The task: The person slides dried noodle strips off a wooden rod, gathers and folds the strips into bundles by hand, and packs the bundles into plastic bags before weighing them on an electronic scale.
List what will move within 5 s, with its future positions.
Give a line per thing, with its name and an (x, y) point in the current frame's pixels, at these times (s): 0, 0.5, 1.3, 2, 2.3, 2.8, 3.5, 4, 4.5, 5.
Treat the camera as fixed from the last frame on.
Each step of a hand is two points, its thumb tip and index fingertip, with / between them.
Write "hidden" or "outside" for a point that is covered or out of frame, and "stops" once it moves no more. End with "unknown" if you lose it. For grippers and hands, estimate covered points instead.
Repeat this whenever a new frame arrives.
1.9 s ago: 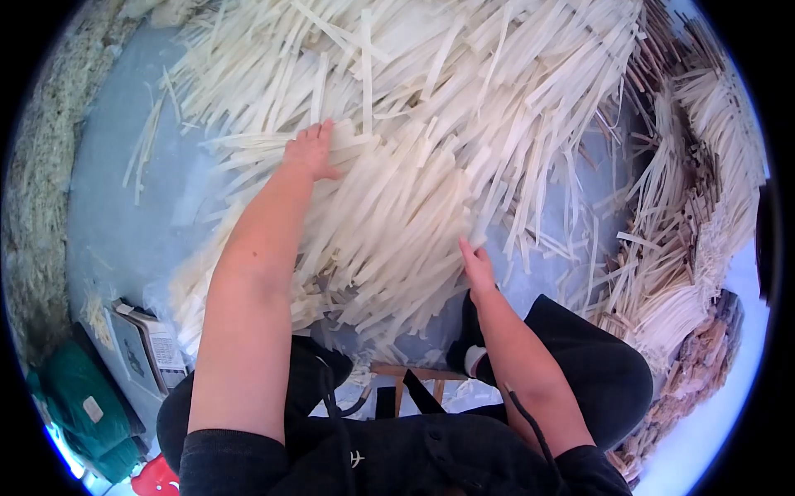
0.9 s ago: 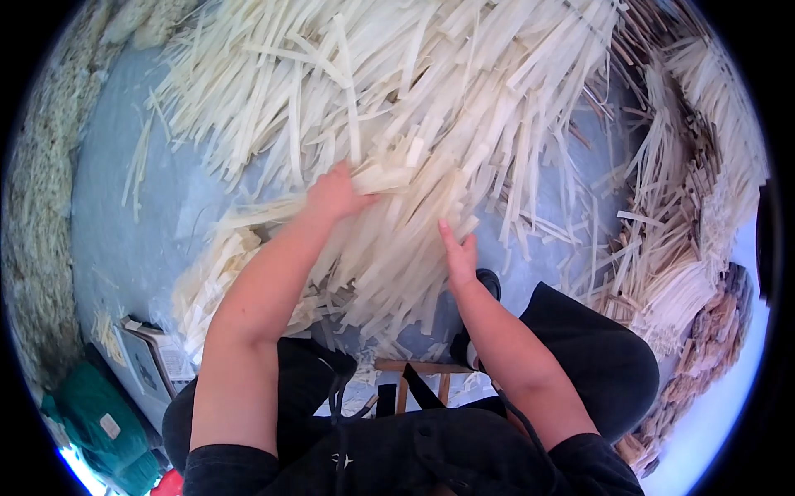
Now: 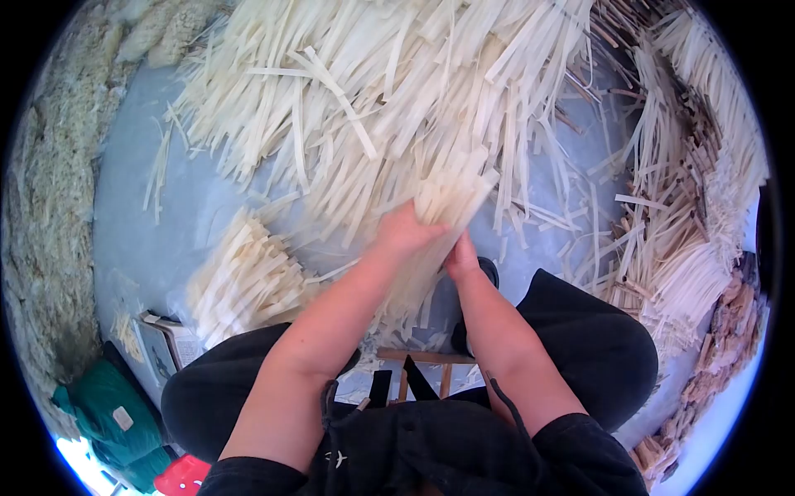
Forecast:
large bundle of dried noodle strips: (435, 229) (433, 249) (375, 247) (371, 253) (371, 263) (379, 246) (377, 242) (380, 245) (384, 256) (367, 260)
a few loose noodle strips: (339, 99) (339, 99) (339, 99) (339, 99) (339, 99) (335, 97) (298, 105) (273, 133) (384, 234) hidden
left hand: (448, 231)/(414, 202) (445, 269)/(419, 228) (334, 233)/(353, 221) (337, 245)/(345, 242) (336, 245)/(343, 242) (336, 242)/(331, 244) (341, 240)/(337, 241) (344, 240)/(337, 242) (332, 239)/(332, 241) (321, 241)/(330, 241)
right hand: (460, 213)/(441, 214) (464, 223)/(442, 209) (350, 197)/(390, 186) (301, 198)/(322, 194) (282, 217)/(297, 211) (317, 108)/(322, 102) (286, 103)/(293, 103) (258, 126)/(261, 123) (396, 249)/(409, 250) (383, 264)/(384, 244)

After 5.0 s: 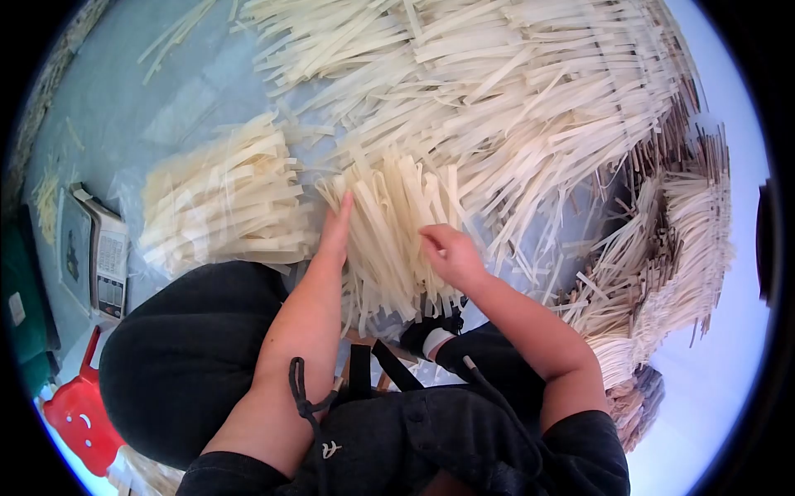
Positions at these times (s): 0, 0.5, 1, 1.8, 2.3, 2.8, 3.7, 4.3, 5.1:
large bundle of dried noodle strips: (391, 236) (379, 245) (380, 251) (426, 288) (461, 418) (511, 411) (512, 390) (524, 377) (530, 397)
left hand: (348, 194)/(342, 196) (362, 228)/(338, 212) (363, 228)/(348, 216) (475, 282)/(448, 212) (524, 390)/(523, 336) (562, 409)/(562, 376) (561, 380)/(556, 350) (654, 401)/(639, 267) (687, 428)/(662, 265)
right hand: (421, 249)/(424, 229) (368, 257)/(366, 235) (409, 220)/(420, 198) (407, 311)/(462, 225) (456, 464)/(521, 379) (621, 354)/(618, 273) (702, 297)/(665, 244) (630, 404)/(618, 258) (500, 454)/(599, 294)

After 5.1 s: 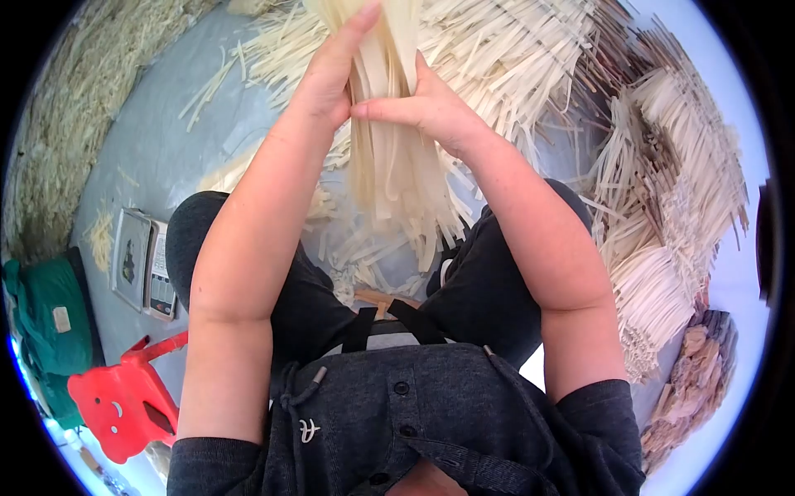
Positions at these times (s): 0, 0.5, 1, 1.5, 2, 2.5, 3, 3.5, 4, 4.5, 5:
large bundle of dried noodle strips: (388, 99) (387, 85) (394, 106) (373, 105) (331, 71) (328, 48) (375, 85) (383, 100) (261, 73) (286, 109) (266, 155)
left hand: (368, 4)/(384, 17) (382, 19)/(387, 16) (412, 63)/(404, 60) (353, 46)/(374, 47) (308, 30)/(310, 30) (353, 26)/(298, 12) (405, 64)/(373, 48) (427, 99)/(411, 77) (277, 69)/(300, 82) (264, 157)/(259, 163) (234, 183)/(239, 181)
right hand: (361, 106)/(384, 46) (358, 127)/(389, 35) (374, 112)/(402, 58) (401, 77)/(417, 41) (420, 107)/(424, 107) (446, 95)/(444, 98) (426, 84)/(457, 24) (374, 145)/(390, 56) (241, 110)/(263, 44) (276, 118)/(287, 90) (282, 170)/(262, 139)

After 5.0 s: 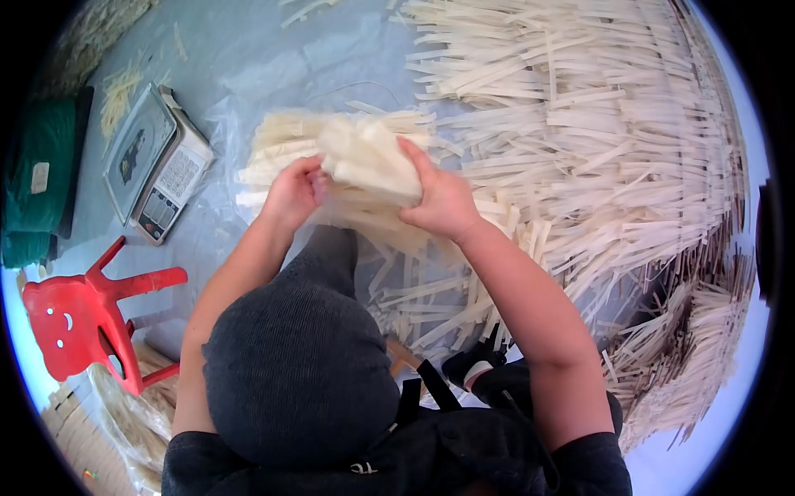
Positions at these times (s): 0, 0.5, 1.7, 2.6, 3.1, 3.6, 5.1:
large bundle of dried noodle strips: (397, 174) (411, 191) (329, 173) hidden hidden hidden hidden
clear plastic bag of noodles: (329, 167) (325, 165) (311, 175) (318, 169) (348, 176) (355, 174) (377, 185)
electronic scale: (155, 161) (155, 161) (155, 161) (155, 161) (155, 161) (144, 150) (225, 159)
left hand: (323, 167)/(329, 166) (342, 180)/(340, 164) (367, 195)/(368, 179) (241, 159)/(248, 159) (280, 164)/(287, 160) (174, 139)/(171, 130) (277, 180)/(292, 188)
right hand: (408, 213)/(404, 144) (412, 212)/(393, 155) (408, 159)/(427, 140) (350, 209)/(328, 194) (376, 227)/(396, 227) (389, 229)/(403, 229) (419, 221)/(433, 223)

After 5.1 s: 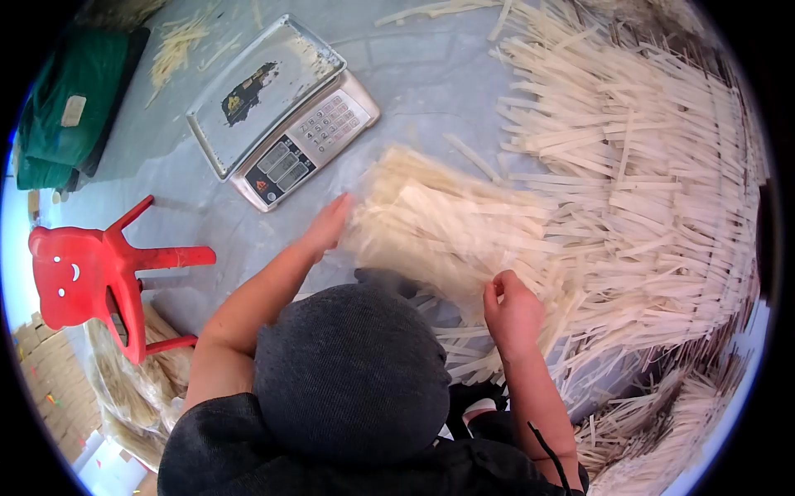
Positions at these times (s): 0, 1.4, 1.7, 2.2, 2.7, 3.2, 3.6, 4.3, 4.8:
clear plastic bag of noodles: (447, 229) (336, 82) (261, 86) stops
small bundle of dried noodle strips: hidden hidden hidden hidden (533, 304) (533, 304) (534, 304) (522, 296) (495, 204)
left hand: (346, 196)/(355, 204) (293, 137)/(326, 121) (234, 128)/(254, 109) (355, 203)/(364, 199) (398, 249)/(405, 242) (403, 251)/(406, 247) (438, 256)/(441, 252) (459, 274)/(466, 264) (501, 245)/(503, 232)
right hand: (489, 287)/(500, 291) (235, 197)/(198, 105) (222, 152)/(214, 90) (393, 226)/(386, 208) (387, 316)/(381, 288) (532, 323)/(535, 318) (514, 311)/(549, 308) (517, 299)/(533, 290) (505, 186)/(524, 153)

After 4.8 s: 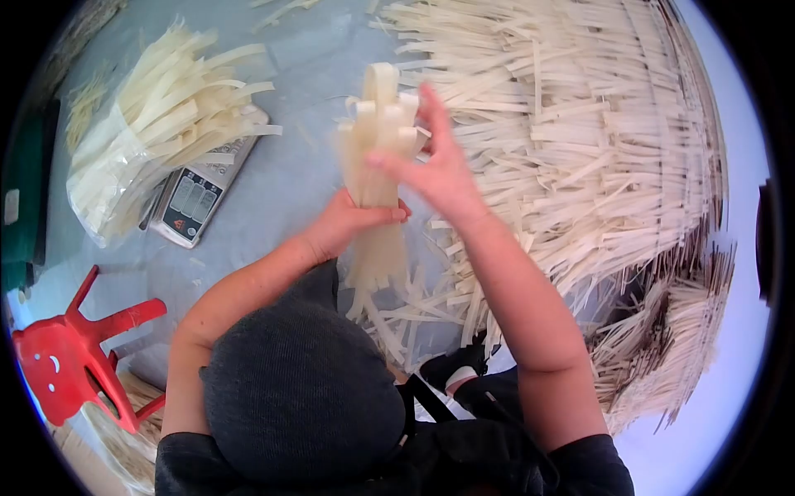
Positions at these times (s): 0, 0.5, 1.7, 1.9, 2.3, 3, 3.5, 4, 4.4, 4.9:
clear plastic bag of noodles: (155, 130) (155, 130) (155, 130) (155, 130) (145, 147) (140, 150) (133, 154) (137, 151) (143, 145) (143, 145)
small bundle of dried noodle strips: (376, 174) (279, 157) (265, 79) (198, 81) (184, 105) (182, 104) (189, 82) (157, 107) hidden hidden
left hand: (401, 214)/(403, 200) (306, 153)/(319, 131) (172, 157)/(171, 158) (128, 125)/(115, 130) (99, 154)/(103, 146) (118, 151)/(115, 142) (128, 148)/(115, 133) (130, 144)/(118, 126) (121, 192)/(99, 185) (120, 185)/(100, 177)
right hand: (374, 152)/(396, 112) (302, 187)/(317, 106) (263, 121)/(277, 55) (202, 106)/(195, 50) (208, 108)/(174, 93) (187, 119)/(128, 107) (175, 123)/(138, 107) (160, 86)/(207, 45) (301, 85)/(328, 63) (366, 155)/(374, 146)

